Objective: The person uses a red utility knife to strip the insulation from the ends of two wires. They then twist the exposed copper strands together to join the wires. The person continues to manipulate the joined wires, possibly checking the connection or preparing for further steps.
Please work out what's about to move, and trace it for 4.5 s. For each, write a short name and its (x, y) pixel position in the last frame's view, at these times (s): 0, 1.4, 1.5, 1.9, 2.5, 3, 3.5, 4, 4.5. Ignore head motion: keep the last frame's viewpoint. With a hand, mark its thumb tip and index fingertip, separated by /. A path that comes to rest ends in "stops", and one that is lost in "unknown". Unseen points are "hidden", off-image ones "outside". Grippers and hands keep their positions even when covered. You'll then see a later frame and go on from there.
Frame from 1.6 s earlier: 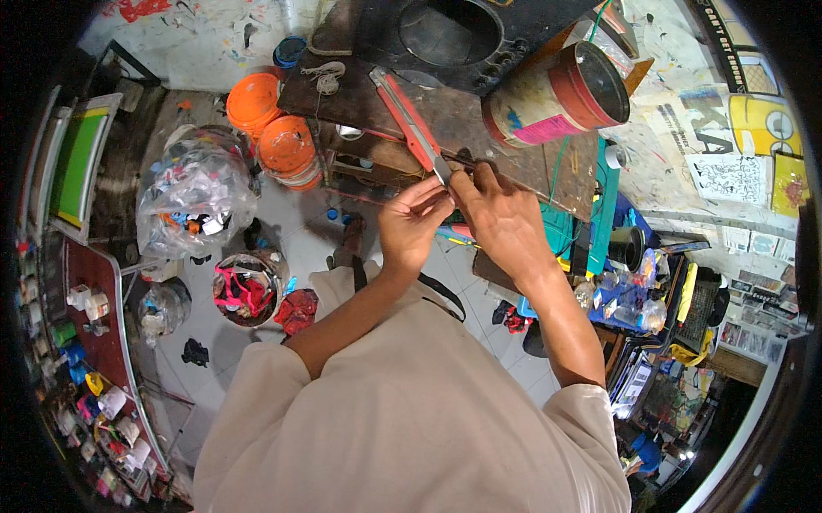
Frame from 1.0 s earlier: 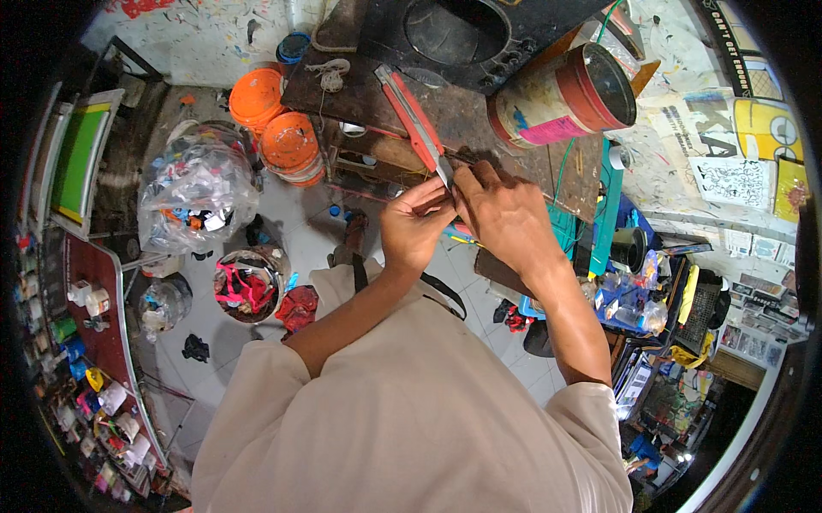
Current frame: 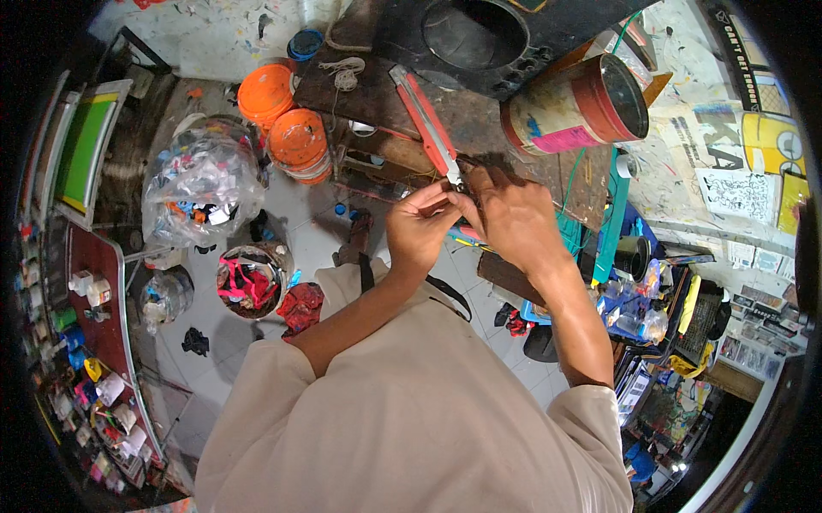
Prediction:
left hand: (464, 203)/(454, 179) (460, 202)/(455, 179) (460, 200)/(453, 177) (462, 202)/(455, 180) (460, 199)/(452, 179) (460, 199)/(454, 177) (462, 197)/(457, 177) (463, 200)/(454, 175) (443, 186)/(452, 179)
right hand: (468, 193)/(478, 177) (477, 194)/(476, 171) (475, 194)/(470, 169) (477, 194)/(477, 174) (468, 193)/(469, 168) (462, 191)/(472, 175) (469, 192)/(464, 167) (473, 176)/(487, 168) (468, 206)/(468, 194)

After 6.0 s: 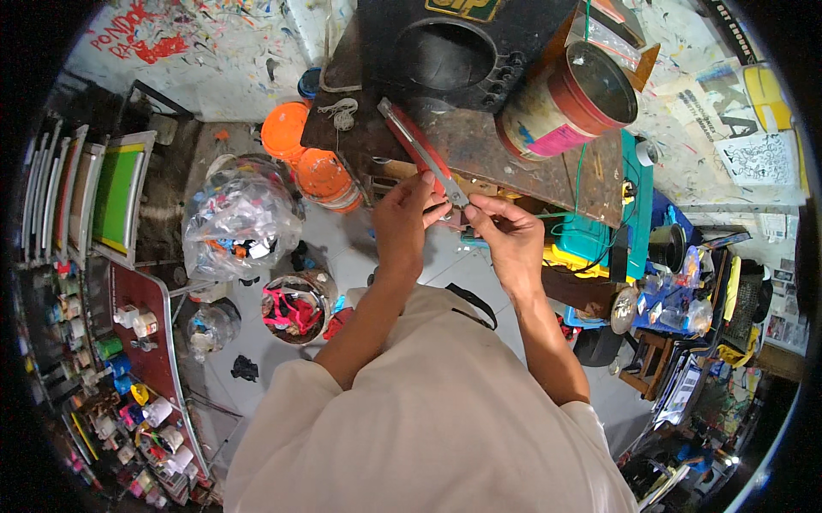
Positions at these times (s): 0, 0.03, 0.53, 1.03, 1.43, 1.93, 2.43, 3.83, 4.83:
red utility knife: (420, 150) (420, 150) (427, 159) (430, 160) (431, 171) (446, 183) (441, 198) (511, 226) (453, 170)
left hand: (427, 176)/(431, 179) (429, 177)/(433, 179) (439, 186)/(439, 187) (440, 187)/(443, 190) (434, 206)/(448, 191) (436, 218)/(449, 201) (452, 231)/(443, 226) (516, 253)/(504, 246) (467, 190)/(456, 189)
right hand: (472, 211)/(472, 198) (472, 212)/(472, 198) (475, 217)/(473, 201) (479, 217)/(475, 202) (480, 248)/(480, 219) (485, 269)/(488, 245) (494, 265)/(488, 247) (535, 302)/(538, 276) (508, 229)/(503, 216)

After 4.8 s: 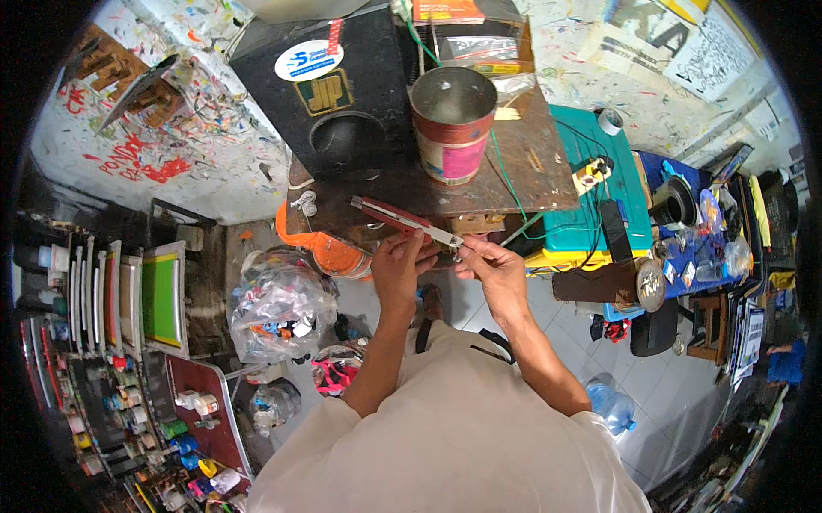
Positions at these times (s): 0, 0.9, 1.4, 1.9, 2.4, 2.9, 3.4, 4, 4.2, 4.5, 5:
red utility knife: (403, 221) (392, 216) stops
left hand: (417, 232)/(415, 234) (439, 259)/(444, 252) (434, 263)/(441, 256) (434, 271)/(435, 259) (435, 270)/(435, 261) (435, 268)/(433, 260) (436, 268)/(434, 259) (438, 269)/(435, 260) stops
right hand: (464, 252)/(462, 243) (451, 252)/(450, 247) (435, 248)/(443, 244) (428, 254)/(437, 246) (434, 255)/(435, 250) (434, 255)/(436, 248) (432, 253)/(439, 246) (437, 254)/(440, 247) (434, 258)/(438, 248) (433, 255)/(438, 247) (440, 255)/(445, 248)

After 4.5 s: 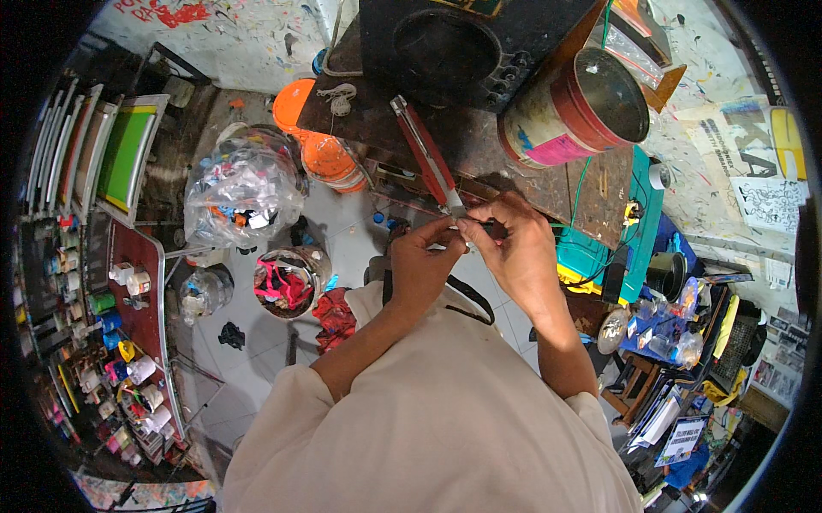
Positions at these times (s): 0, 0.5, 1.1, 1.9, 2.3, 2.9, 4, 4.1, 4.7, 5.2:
right hand: (469, 226)/(476, 219) (475, 229)/(483, 223) (475, 230)/(481, 222) (480, 233)/(477, 220) (478, 230)/(483, 222) (477, 229)/(483, 223) (477, 242)/(480, 232) (477, 247)/(478, 232) (473, 228)/(482, 220) (482, 217)/(485, 209)

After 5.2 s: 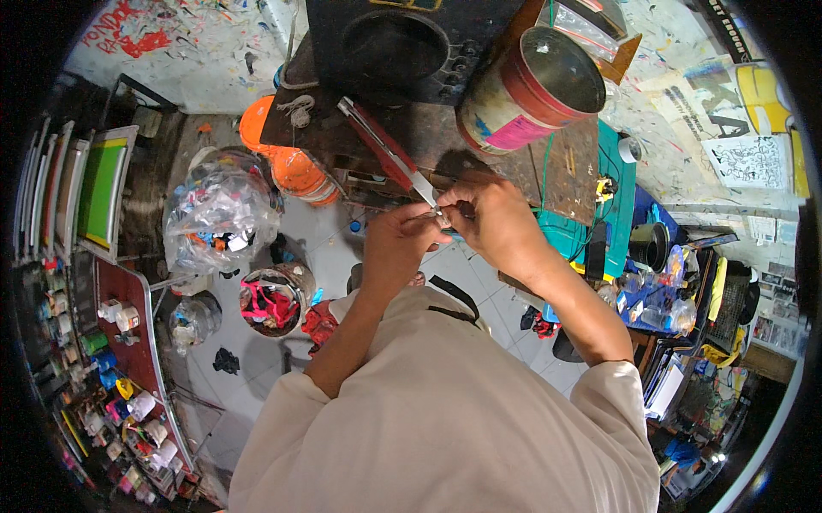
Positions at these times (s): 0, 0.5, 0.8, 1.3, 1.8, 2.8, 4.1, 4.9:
right hand: (450, 210)/(452, 202) (449, 209)/(454, 203) (457, 207)/(453, 197) (442, 212)/(453, 204) (446, 213)/(447, 203) (449, 216)/(452, 202) (452, 217)/(458, 217) (449, 221)/(452, 215)

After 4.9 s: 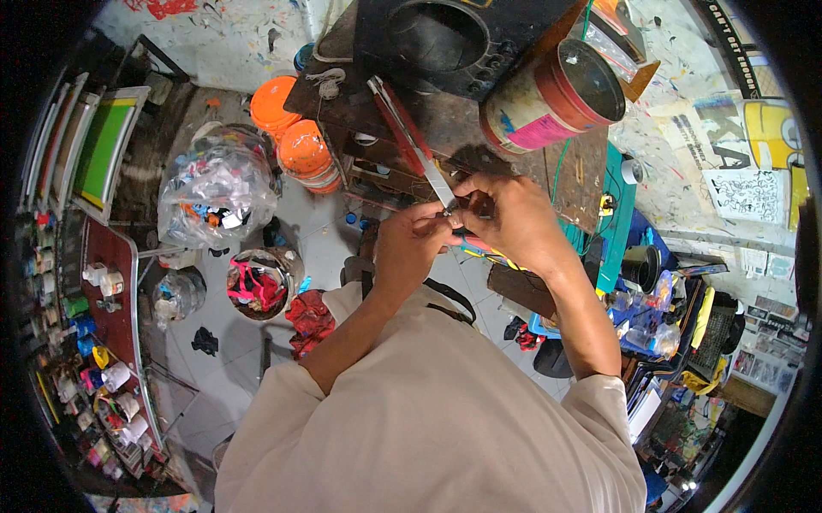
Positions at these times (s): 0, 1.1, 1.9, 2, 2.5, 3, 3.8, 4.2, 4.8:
left hand: (450, 221)/(447, 208) (450, 223)/(448, 212) (446, 221)/(449, 210) (446, 221)/(449, 210) (449, 221)/(450, 207) (455, 217)/(460, 207) (452, 219)/(453, 211) (439, 221)/(440, 206) (438, 204)/(438, 191)

